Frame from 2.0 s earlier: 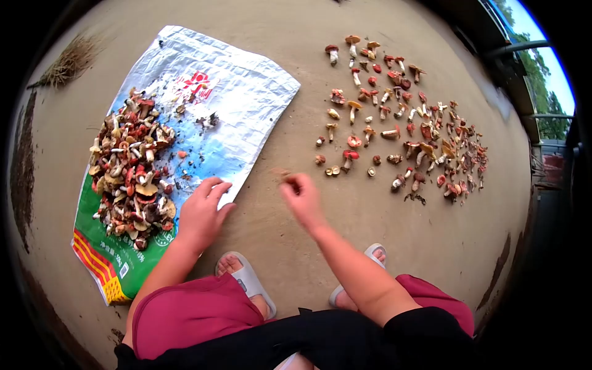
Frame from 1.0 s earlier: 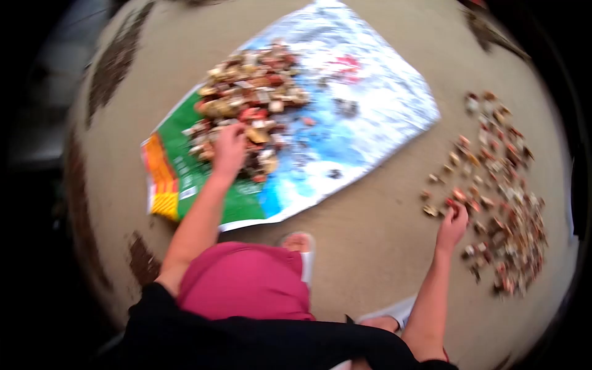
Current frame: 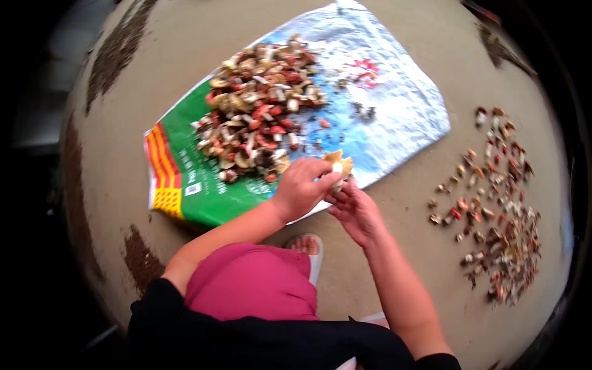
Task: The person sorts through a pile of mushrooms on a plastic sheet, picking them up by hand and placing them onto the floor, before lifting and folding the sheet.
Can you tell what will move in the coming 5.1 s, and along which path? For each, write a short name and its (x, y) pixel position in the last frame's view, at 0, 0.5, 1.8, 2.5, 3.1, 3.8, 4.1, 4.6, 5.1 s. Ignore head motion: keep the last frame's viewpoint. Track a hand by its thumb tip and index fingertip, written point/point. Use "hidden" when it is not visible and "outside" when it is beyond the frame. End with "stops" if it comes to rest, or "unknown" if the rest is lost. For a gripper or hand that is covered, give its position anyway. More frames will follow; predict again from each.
printed plastic sheet: (301, 120) (301, 120) (301, 120) (286, 122) (298, 168) (313, 156) stops
pile of mushrooms: (259, 106) (259, 106) (259, 106) (253, 104) (269, 154) (270, 142) stops
large yellow-capped mushroom: (338, 166) (420, 199) hidden hidden hidden hidden hidden hidden hidden
tan-capped mushroom with pale stem: hidden hidden hidden hidden hidden (388, 234) (439, 250) (466, 243) (463, 249)
small red mushroom with thick white stem: hidden hidden hidden hidden hidden (364, 192) (371, 184) (386, 203) (429, 249)
left hand: (327, 185)/(338, 176) (333, 195)/(339, 170) (368, 278)/(369, 264) (205, 225)/(207, 224) (295, 299)/(300, 299) (357, 204)/(353, 193) (364, 190)/(367, 180) (382, 209)/(385, 201) (402, 256)/(418, 253)
right hand: (351, 180)/(333, 182) (426, 205)/(426, 200) (482, 280)/(485, 278) (415, 265)/(414, 259) (351, 243)/(351, 232) (394, 245)/(393, 238) (430, 256)/(428, 249) (454, 245)/(455, 247) (432, 245)/(432, 239)

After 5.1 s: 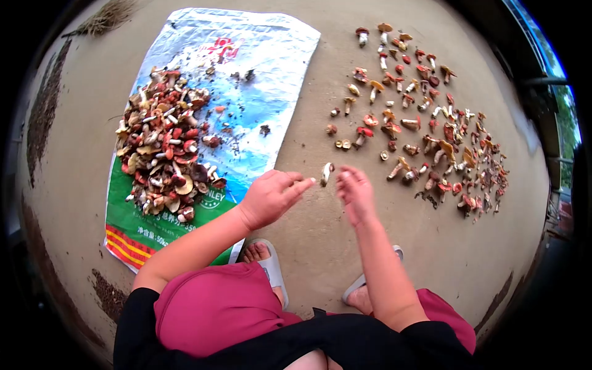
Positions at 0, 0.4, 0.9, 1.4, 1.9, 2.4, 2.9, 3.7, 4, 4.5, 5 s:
small red mushroom with thick white stem: (327, 173) (359, 159) (363, 166) stops
dark red mushroom: (212, 141) (212, 141) (212, 141) (216, 145) (288, 182) (347, 130) stops
purple-capped mushroom: (199, 173) (199, 173) (199, 173) (199, 173) (199, 173) (202, 175) (206, 176) (284, 188) (383, 181) (371, 175) (371, 175)
left hand: (298, 193)/(313, 182) (233, 176)/(236, 171) (209, 163)/(209, 157) (207, 145)/(207, 143) (284, 193)/(288, 185) (220, 169)/(221, 163) (199, 191)/(195, 167) (265, 190)/(267, 179) (240, 186)/(241, 180) (208, 193)/(206, 178) (207, 189)/(208, 181)
right hand: (344, 173)/(342, 167) (362, 158)/(364, 153) (358, 165)/(367, 166) (322, 175)/(326, 167) (291, 189)/(294, 184) (349, 137)/(357, 139) (280, 190)/(279, 185) (292, 197)/(295, 190) (375, 181)/(377, 181) (335, 195)/(339, 189) (243, 190)/(238, 178)

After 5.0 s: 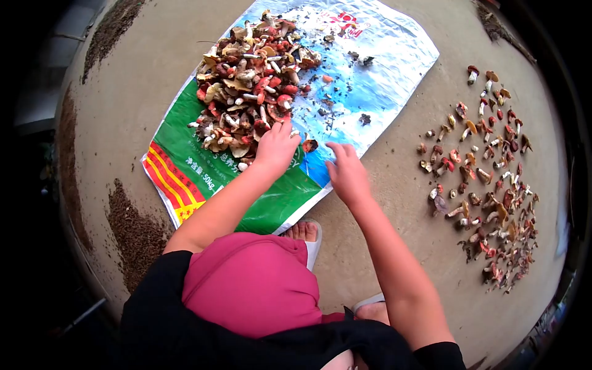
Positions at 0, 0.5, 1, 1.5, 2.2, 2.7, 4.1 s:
broken orange-red mushroom: (310, 145) (410, 174) (418, 181) stops
round white mushroom: (295, 135) (315, 146) (349, 180) (361, 193) (362, 190) (411, 172) (408, 162)
tiny red-capped mushroom: hidden hidden (365, 178) (375, 202) (442, 226) stops
left hand: (289, 146)/(294, 138) (319, 143)/(322, 142) (353, 174)/(357, 175) (359, 181)/(362, 187) (364, 190)/(363, 189) (336, 183)/(335, 180) (311, 160)/(312, 151)
right hand: (330, 161)/(330, 148) (403, 171)/(402, 175) (371, 187)/(372, 180) (369, 208)/(374, 194) (418, 208)/(421, 206) (412, 172)/(415, 169) (415, 209)/(420, 210)

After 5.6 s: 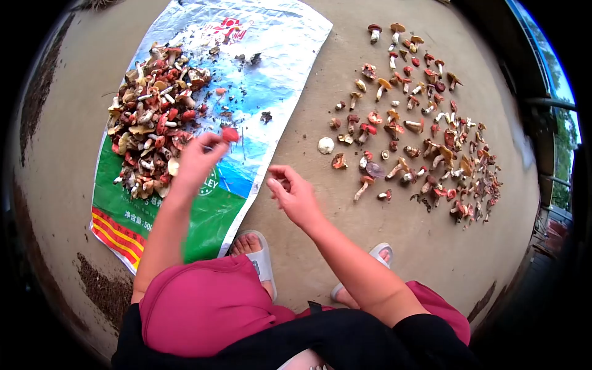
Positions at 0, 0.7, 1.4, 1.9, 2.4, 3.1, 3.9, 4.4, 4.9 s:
bright red-capped mushroom: (228, 136) (342, 89) stops
wide pink mushroom with dark center: (183, 146) (183, 146) (186, 152) (304, 170) (410, 205) (405, 213) stops
round speckled red mushroom: hidden hidden hidden hidden hidden (220, 176) (313, 131) stops
white mushroom stem: hidden hidden hidden hidden hidden hidden (202, 171) (256, 182) (320, 174)
left hand: (227, 145)/(227, 144) (223, 169)/(223, 162) (180, 157)/(175, 165) (249, 169)/(254, 177) (172, 158)/(174, 153) (229, 189)/(227, 164) (197, 173)/(190, 164) (255, 191)/(248, 182) (175, 186)/(172, 178)
right hand: (269, 183)/(270, 171) (338, 90)/(345, 86) (262, 167)/(262, 154) (307, 183)/(312, 176) (406, 206)/(411, 198) (248, 194)/(248, 171) (317, 141)/(317, 117) (261, 188)/(261, 182) (314, 179)/(319, 162)

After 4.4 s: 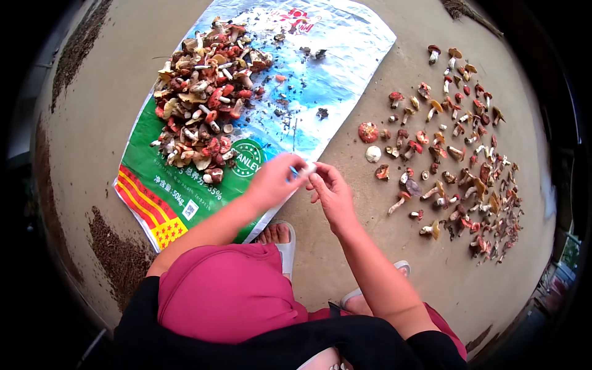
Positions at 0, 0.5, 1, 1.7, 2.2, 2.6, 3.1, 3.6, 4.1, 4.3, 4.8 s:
printed plastic sheet: (250, 109) (250, 109) (250, 109) (250, 109) (250, 109) (250, 109) (250, 109) (250, 109) (257, 114) (260, 113) (256, 80)
pile of mushrooms: (205, 97) (205, 97) (205, 97) (205, 97) (205, 97) (205, 97) (205, 97) (205, 97) (212, 93) (213, 91) (221, 61)
white mushroom stem: (308, 169) (367, 178) (373, 178) (373, 178) (373, 178) (373, 178) (373, 178) (373, 178) (373, 178) (373, 178) hidden
ragged red mushroom cap: hidden hidden hidden (269, 162) (353, 200) (357, 198) (362, 196) (362, 196) (362, 196) (362, 196) hidden
brownish mushroom with stout white stem: (213, 176) (213, 176) (213, 176) (213, 176) (237, 178) (259, 180) (289, 183) (358, 156) (361, 157) (361, 157) hidden
left hand: (306, 178)/(301, 167) (225, 153)/(224, 145) (211, 154)/(210, 142) (266, 164)/(262, 153) (237, 160)/(236, 151) (225, 179)/(215, 167) (287, 178)/(292, 172) (236, 155)/(239, 149) (164, 224)/(169, 231) (159, 223)/(158, 220) (155, 145)/(156, 142)
right hand: (313, 176)/(313, 170) (361, 181)/(369, 167) (328, 185)/(330, 168) (304, 179)/(305, 169) (354, 197)/(354, 192) (349, 204)/(356, 187) (293, 195)/(300, 182) (357, 163)/(368, 164) (303, 166)/(310, 165) (298, 151)/(308, 146) (271, 74)/(272, 64)

